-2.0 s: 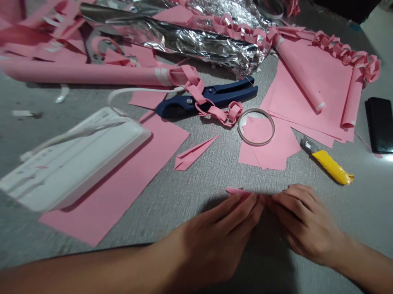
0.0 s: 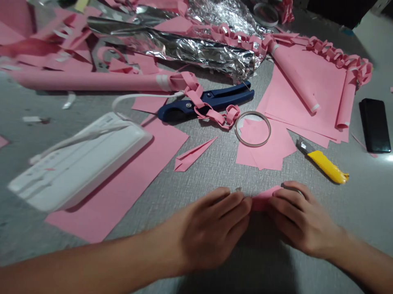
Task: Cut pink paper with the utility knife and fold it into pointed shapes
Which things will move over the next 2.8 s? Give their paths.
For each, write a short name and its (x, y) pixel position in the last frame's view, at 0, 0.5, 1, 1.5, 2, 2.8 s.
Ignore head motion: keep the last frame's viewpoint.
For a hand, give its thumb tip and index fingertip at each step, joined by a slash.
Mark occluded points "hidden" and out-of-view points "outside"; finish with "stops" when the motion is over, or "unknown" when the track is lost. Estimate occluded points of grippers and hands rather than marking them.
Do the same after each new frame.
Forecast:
small folded pink paper: (263, 199) (259, 201) (259, 199) (253, 204) (247, 209) (246, 204)
left hand: (245, 216)/(247, 215) (242, 202)/(246, 213) (243, 198)/(251, 209) (235, 204)/(237, 204) (242, 200)/(253, 200) (246, 194)/(249, 199)
right hand: (275, 216)/(268, 221) (273, 210)/(262, 208) (275, 209)/(262, 210) (266, 229)/(257, 220) (273, 222)/(258, 219) (271, 216)/(259, 218)

